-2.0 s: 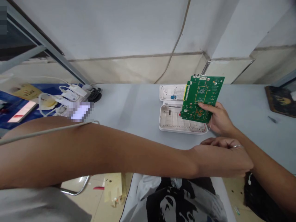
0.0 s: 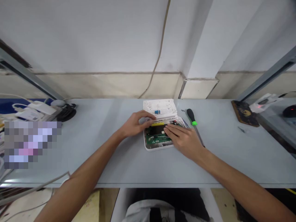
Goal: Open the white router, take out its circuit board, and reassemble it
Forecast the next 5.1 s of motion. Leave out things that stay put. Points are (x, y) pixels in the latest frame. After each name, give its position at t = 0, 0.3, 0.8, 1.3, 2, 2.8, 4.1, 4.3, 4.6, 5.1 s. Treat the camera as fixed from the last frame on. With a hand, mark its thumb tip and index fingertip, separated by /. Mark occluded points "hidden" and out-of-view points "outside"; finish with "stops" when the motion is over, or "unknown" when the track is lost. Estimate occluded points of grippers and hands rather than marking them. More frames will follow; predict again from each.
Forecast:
green circuit board: (162, 135) (162, 133) (167, 134) (167, 134) (168, 135) (167, 134) (168, 137) (170, 135) (168, 136) (168, 138)
left hand: (154, 122)/(156, 120) (156, 145)/(162, 118) (157, 148)/(165, 122) (156, 147)/(163, 123) (155, 115)/(149, 120) (152, 126)/(149, 129) (179, 157)/(174, 160) (173, 146)/(167, 149) (153, 140)/(147, 140) (154, 144)/(149, 147)
right hand: (172, 133)/(161, 132) (171, 135)/(162, 131) (178, 126)/(174, 121) (174, 126)/(172, 120) (197, 108)/(195, 110) (177, 125)/(174, 125) (178, 128)/(178, 129) (178, 128)/(178, 128) (176, 127)/(177, 129) (176, 125)/(176, 128)

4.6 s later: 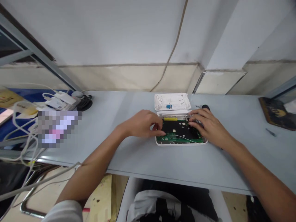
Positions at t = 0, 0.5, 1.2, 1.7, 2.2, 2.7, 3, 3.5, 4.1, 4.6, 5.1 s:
green circuit board: (179, 130) (180, 132) (177, 132) (176, 135) (174, 134) (171, 136) (172, 136) (171, 129) (189, 116) (180, 118) (187, 115)
white router housing with antennas: (180, 130) (180, 132) (178, 132) (178, 134) (176, 134) (174, 137) (174, 136) (175, 134) (176, 133) (175, 133) (179, 131)
left hand: (163, 134)/(157, 133) (164, 137)/(159, 140) (161, 120)/(163, 117) (164, 121)/(161, 119) (160, 116)/(160, 118) (163, 118)/(165, 121) (158, 118)/(163, 121) (155, 118)/(161, 122) (159, 125)/(158, 129) (162, 129)/(159, 133) (161, 125)/(163, 127)
right hand: (188, 122)/(189, 124) (188, 120)/(187, 122) (185, 122)/(184, 117) (186, 125)/(184, 120) (186, 125)/(186, 122) (178, 143)/(171, 132) (180, 143)/(172, 135) (192, 137)/(174, 132) (202, 130)/(204, 121) (201, 132)/(196, 125) (204, 129)/(203, 120)

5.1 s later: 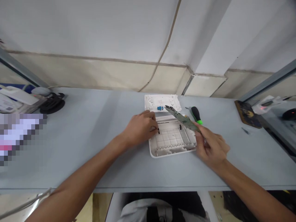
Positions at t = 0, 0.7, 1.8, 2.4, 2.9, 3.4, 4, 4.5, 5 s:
left hand: (154, 129)/(156, 132) (153, 123)/(156, 128) (159, 122)/(159, 126) (154, 129)/(156, 132) (156, 127)/(157, 131) (155, 128)/(158, 132) (157, 129)/(159, 132) (157, 130)/(156, 133) (157, 131)/(158, 134)
right hand: (198, 133)/(199, 125) (201, 130)/(206, 121) (199, 131)/(207, 122) (200, 133)/(206, 121) (198, 133)/(205, 123) (200, 131)/(205, 121) (199, 133)/(203, 123) (199, 131)/(202, 121) (202, 128)/(204, 118)

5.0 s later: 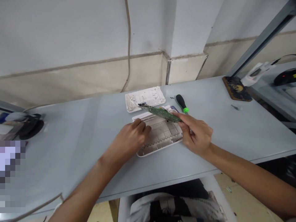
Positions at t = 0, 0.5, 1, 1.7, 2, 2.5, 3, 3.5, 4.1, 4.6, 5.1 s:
green circuit board: (160, 113) (161, 112) (160, 111) (161, 112) (159, 112) (161, 113) (161, 112) (163, 112) (164, 113) (166, 113) (156, 122)
left hand: (141, 132)/(144, 135) (137, 127)/(144, 131) (141, 124)/(145, 126) (140, 132)/(142, 135) (140, 133)/(145, 131) (144, 130)/(145, 132) (142, 123)/(140, 118) (141, 124)/(139, 122) (143, 124)/(142, 117) (146, 126)/(145, 117) (145, 124)/(147, 116)
right hand: (181, 121)/(175, 113) (182, 121)/(176, 112) (182, 121)/(178, 111) (183, 122)/(179, 111) (182, 122)/(175, 113) (182, 122)/(176, 112) (182, 120)/(177, 111) (183, 120)/(177, 111) (186, 120)/(179, 111) (184, 120)/(180, 111) (181, 129)/(173, 126)

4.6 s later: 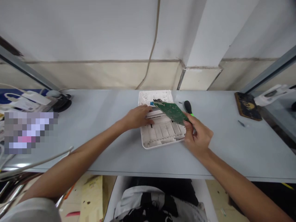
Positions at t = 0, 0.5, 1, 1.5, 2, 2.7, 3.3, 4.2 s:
green circuit board: (172, 112) (162, 118) (159, 129) (158, 129) (163, 129) stops
left hand: (152, 122)/(152, 114) (151, 119)/(155, 113) (145, 118)/(150, 114) (143, 118)/(149, 117) (145, 129)/(142, 131) (146, 130)/(143, 132) (149, 135)/(144, 135) (154, 137)/(149, 141)
right hand: (187, 122)/(185, 112) (183, 129)/(176, 122) (169, 138)/(159, 132) (171, 134)/(164, 128) (174, 122)/(174, 121) (173, 118)/(173, 120) stops

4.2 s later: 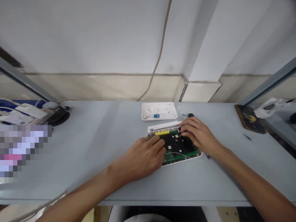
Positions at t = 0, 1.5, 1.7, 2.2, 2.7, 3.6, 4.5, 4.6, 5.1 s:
green circuit board: (174, 145) (168, 143) (170, 143) (171, 145) (174, 144) stops
left hand: (163, 153)/(158, 158) (150, 147)/(150, 148) (151, 146)/(149, 150) (155, 148)/(153, 155) (161, 152)/(159, 157) (153, 149)/(156, 123) (157, 150)/(158, 146) (156, 148)/(156, 149) (156, 146)/(154, 149)

